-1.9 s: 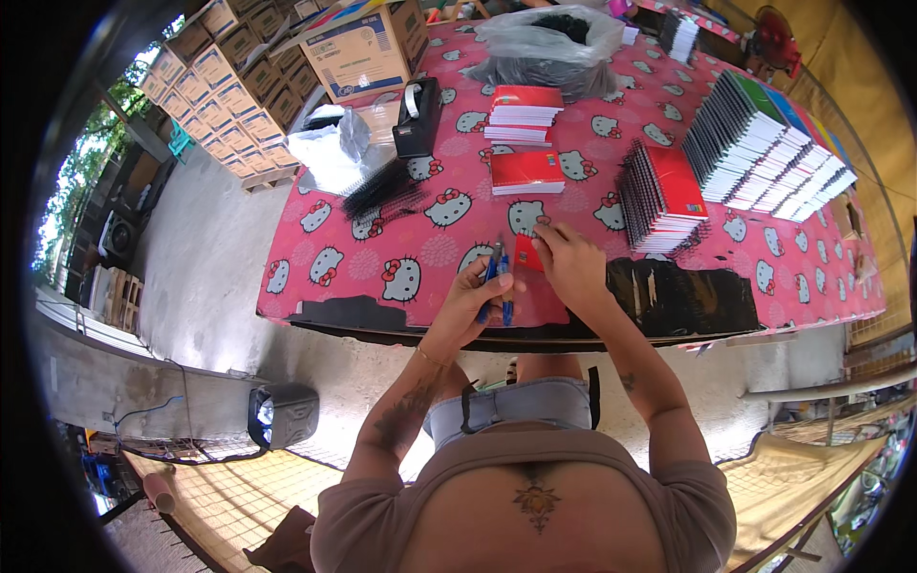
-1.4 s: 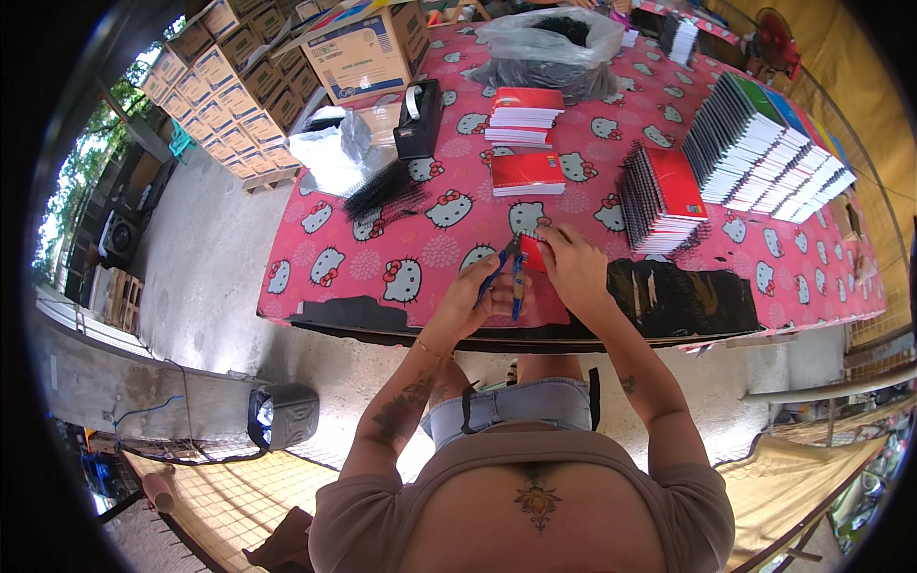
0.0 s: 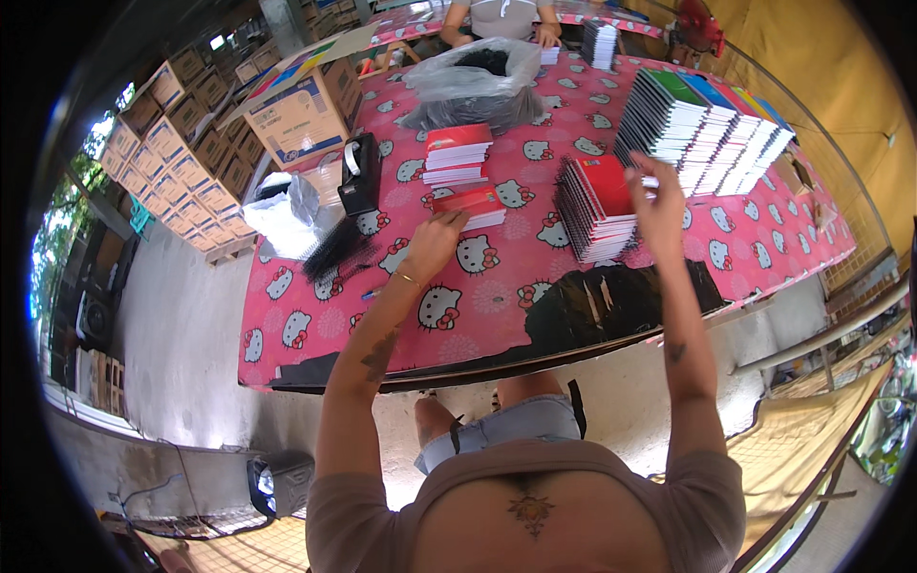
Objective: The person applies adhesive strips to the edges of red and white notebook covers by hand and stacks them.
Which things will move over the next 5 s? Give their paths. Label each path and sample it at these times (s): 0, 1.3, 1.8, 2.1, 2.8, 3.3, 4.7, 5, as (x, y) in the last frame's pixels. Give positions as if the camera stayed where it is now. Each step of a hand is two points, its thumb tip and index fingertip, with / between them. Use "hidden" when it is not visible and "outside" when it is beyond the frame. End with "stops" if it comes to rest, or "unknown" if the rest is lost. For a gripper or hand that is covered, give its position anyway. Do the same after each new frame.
red notebook: (467, 203) (510, 290) (510, 289) (507, 293) (510, 299) (508, 313) (533, 298) (532, 276)
black spiral coil: hidden (437, 282) (436, 279) (445, 278) (465, 291) (481, 301) (537, 291) (535, 266)
left hand: (456, 232)/(463, 215) (454, 290)/(454, 279) (452, 283)/(446, 286) (468, 289)/(465, 271) (487, 310)/(477, 271) (484, 313)/(481, 301) (548, 328)/(531, 271) (560, 329)/(539, 271)
right hand: (625, 175)/(636, 153) (518, 291)/(516, 286) (518, 293)/(517, 288) (517, 295)/(515, 286) (515, 298)/(513, 287) (516, 317)/(511, 303) (532, 306)/(524, 296) (543, 291)/(537, 281)

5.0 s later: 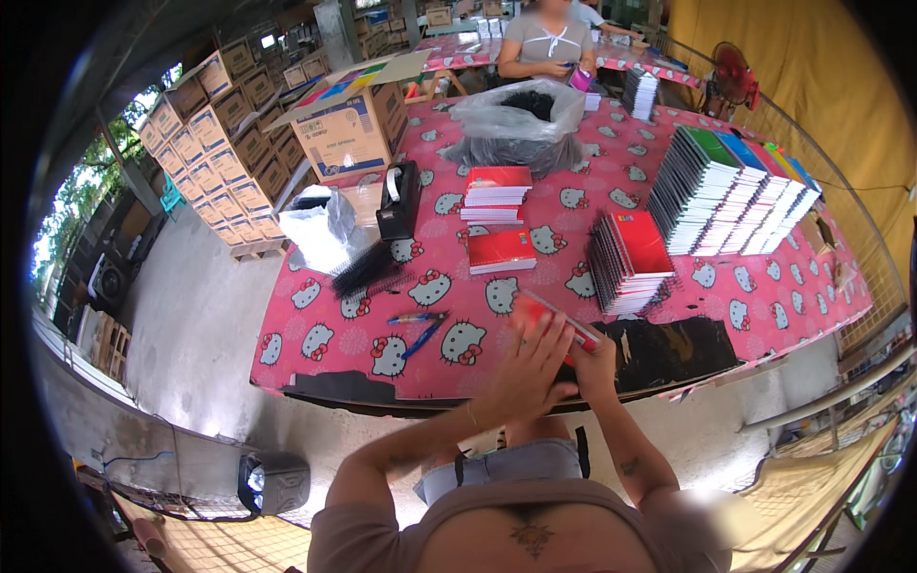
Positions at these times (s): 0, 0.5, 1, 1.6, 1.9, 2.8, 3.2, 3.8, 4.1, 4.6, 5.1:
blue-handled pliers: (424, 327) (424, 327) (424, 327) (424, 327) (410, 323) (490, 353) (460, 345) (431, 328) stops
red notebook: (557, 324) (533, 355) (527, 353) (520, 352) (520, 345) (523, 353) (528, 342) (644, 208) (644, 238) (651, 245) (638, 227)
black spiral coil: (560, 314) (541, 327) (523, 338) hidden hidden (521, 326) (530, 328) (615, 207) (620, 238) stops
left hand: (577, 376)/(564, 319) (517, 355)/(521, 331) (509, 339)/(509, 310) (512, 341)/(509, 316) (451, 327)/(442, 304) (480, 344)/(499, 351) (464, 357)/(465, 337) (621, 231)/(622, 212) (638, 247)/(627, 233) (646, 230)/(638, 207) (638, 200)/(624, 199)
right hand: (564, 338)/(560, 328) (531, 361)/(526, 339) (525, 352)/(524, 330) (514, 343)/(509, 323) (519, 328)/(515, 313) (521, 329)/(520, 316) (539, 338)/(535, 322) (685, 256)/(679, 246) (680, 255)/(666, 250) (672, 255)/(675, 246) (625, 242)/(630, 241)

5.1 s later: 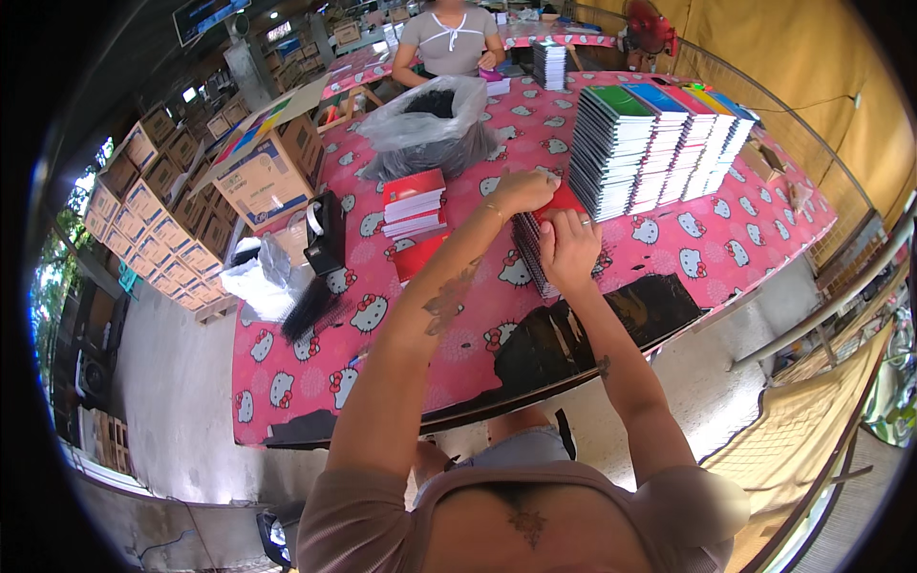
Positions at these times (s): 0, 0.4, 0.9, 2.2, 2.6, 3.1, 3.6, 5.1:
red notebook: (417, 256) (426, 253) (480, 340) (483, 338) (481, 338) (476, 351) (482, 351) (490, 350)
black spiral coil: hidden hidden hidden (404, 327) (414, 336) (415, 341) (450, 332) (484, 337)
left hand: (558, 177)/(546, 179) (435, 272)/(436, 258) (463, 329)/(460, 311) (402, 329)/(404, 321) (427, 345)/(427, 335) (440, 350)/(436, 334) (459, 347)/(455, 330) (495, 357)/(467, 307)
right hand: (549, 224)/(554, 221) (511, 277)/(509, 254) (495, 336)/(500, 315) (494, 342)/(487, 327) (491, 341)/(484, 327) (495, 348)/(488, 334) (501, 350)/(492, 337) (493, 345)/(486, 326)

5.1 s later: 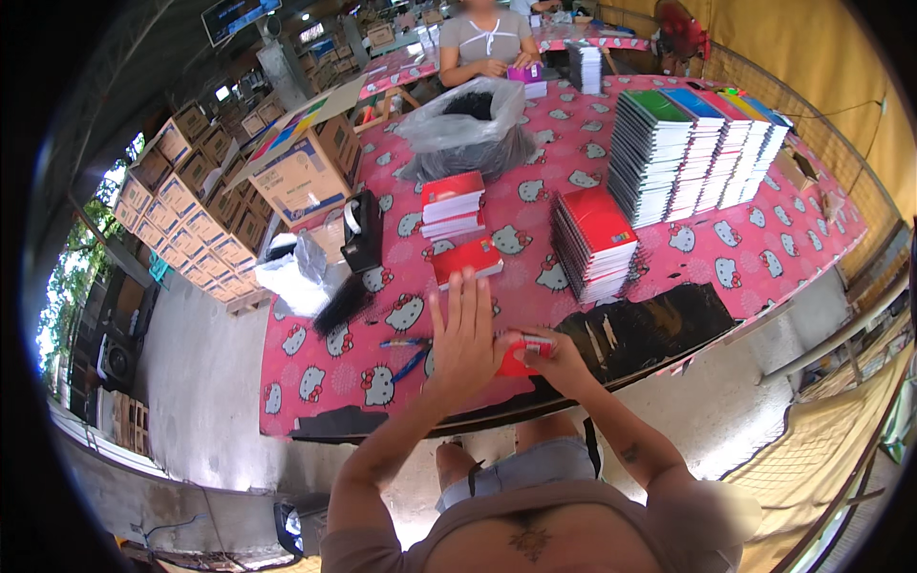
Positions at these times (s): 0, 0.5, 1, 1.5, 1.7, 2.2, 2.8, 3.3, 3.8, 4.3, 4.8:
blue-handled pliers: (411, 352) (411, 352) (411, 352) (410, 350) (415, 344) (466, 369) (421, 360) (410, 365) (396, 372) stops
red notebook: (519, 355) (517, 337) (517, 347) (509, 353) (510, 355) (508, 356) (573, 246) (602, 207) stops
red notebook: (466, 259) (466, 259) (466, 259) (466, 259) (466, 259) (466, 259) (466, 259) (462, 256) (522, 335) (522, 338) (516, 339)
black spiral coil: (513, 341) (528, 332) (513, 333) (510, 332) (510, 329) (506, 331) (548, 263) (578, 213) stops
black spiral coil: hidden hidden hidden hidden hidden hidden hidden hidden hidden (359, 312) (445, 346)
left hand: (524, 362)/(497, 311) (549, 367)/(523, 307) (500, 354)/(502, 328) (434, 350)/(428, 323) (419, 353)/(413, 333) (457, 358)/(479, 362) (433, 365)/(425, 345) (469, 284)/(470, 265) (496, 328)/(498, 307) (388, 308)/(385, 303) (461, 349)/(461, 337)
right hand: (522, 350)/(516, 331) (526, 343)/(530, 302) (518, 351)/(510, 321) (504, 341)/(497, 327) (499, 338)/(495, 326) (496, 340)/(490, 327) (580, 233)/(588, 219) (607, 191)/(618, 182) (525, 336)/(529, 308) (534, 338)/(535, 332) (529, 341)/(521, 327)

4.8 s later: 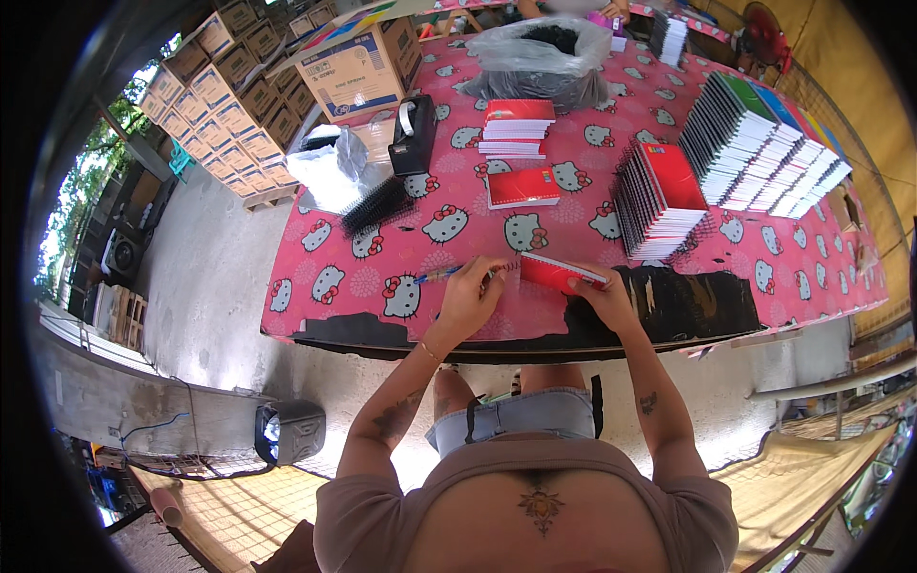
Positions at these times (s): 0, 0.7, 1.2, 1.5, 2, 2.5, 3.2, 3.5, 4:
red notebook: (560, 276) (560, 288) (562, 298) (563, 295) (567, 296) (561, 303) (564, 303) stops
black spiral coil: (487, 266) (498, 262) (527, 270) (531, 270) (543, 272) (541, 287) (537, 282) (558, 276) (571, 287)
left hand: (504, 274)/(506, 261) (518, 277)/(519, 258) (534, 288)/(529, 257) (526, 278)/(529, 261) (538, 279)/(537, 262) (534, 291)/(528, 281) (535, 291)/(537, 268) (554, 319)/(543, 264) (571, 328)/(561, 271)
right hand: (572, 282)/(566, 266) (569, 292)/(562, 278) (566, 299)/(561, 283) (566, 296)/(561, 280) (568, 298)/(563, 281) (566, 305)/(558, 288) stops

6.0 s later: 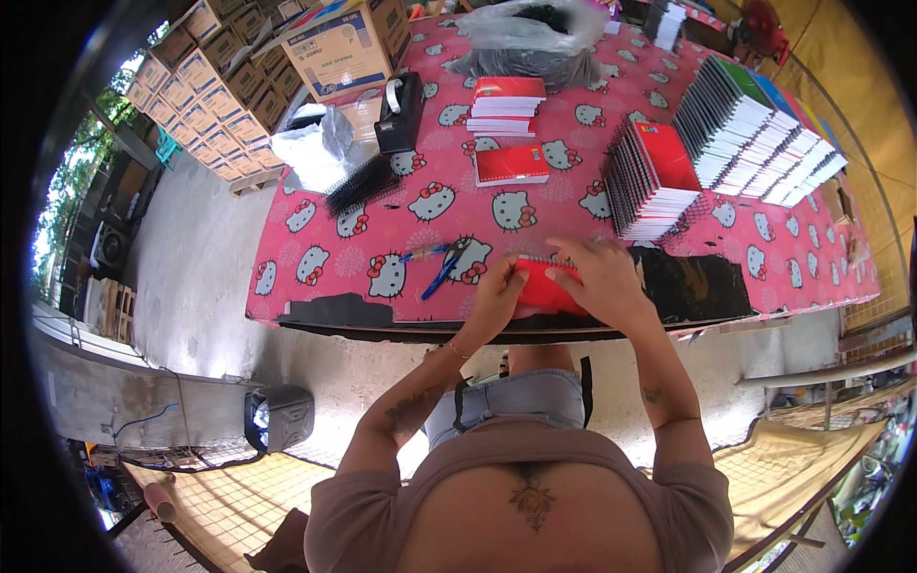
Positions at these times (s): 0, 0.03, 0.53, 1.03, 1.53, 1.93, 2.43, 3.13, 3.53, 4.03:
blue-handled pliers: (443, 261) (443, 261) (443, 261) (423, 258) (501, 282) (486, 270) (465, 265) (442, 259) stops
red notebook: (547, 285) (547, 283) (539, 285) (536, 276) (537, 278) (537, 277) (633, 152) (669, 154) stops
red notebook: (512, 163) (512, 163) (512, 163) (512, 163) (512, 163) (512, 163) (512, 163) (512, 163) (515, 161) (542, 254)
black spiral coil: (549, 261) (549, 259) (541, 260) (540, 251) (539, 246) (545, 254) (634, 124) (647, 149) stops
left hand: (527, 273)/(530, 261) (529, 271)/(532, 258) (532, 268)/(531, 253) (484, 261)/(481, 237) (491, 269)/(510, 275) (493, 279)/(492, 257) (571, 158)/(583, 125) (646, 164)/(640, 145) (505, 181)/(513, 169) (506, 238)/(499, 221)
right hand: (552, 277)/(559, 248) (550, 278)/(555, 249) (539, 275)/(537, 248) (534, 256)/(534, 240) (535, 251)/(536, 241) (543, 257)/(545, 246) (662, 135)/(657, 103) (679, 160)/(686, 142) (627, 218)/(629, 193) (554, 256)/(559, 241)

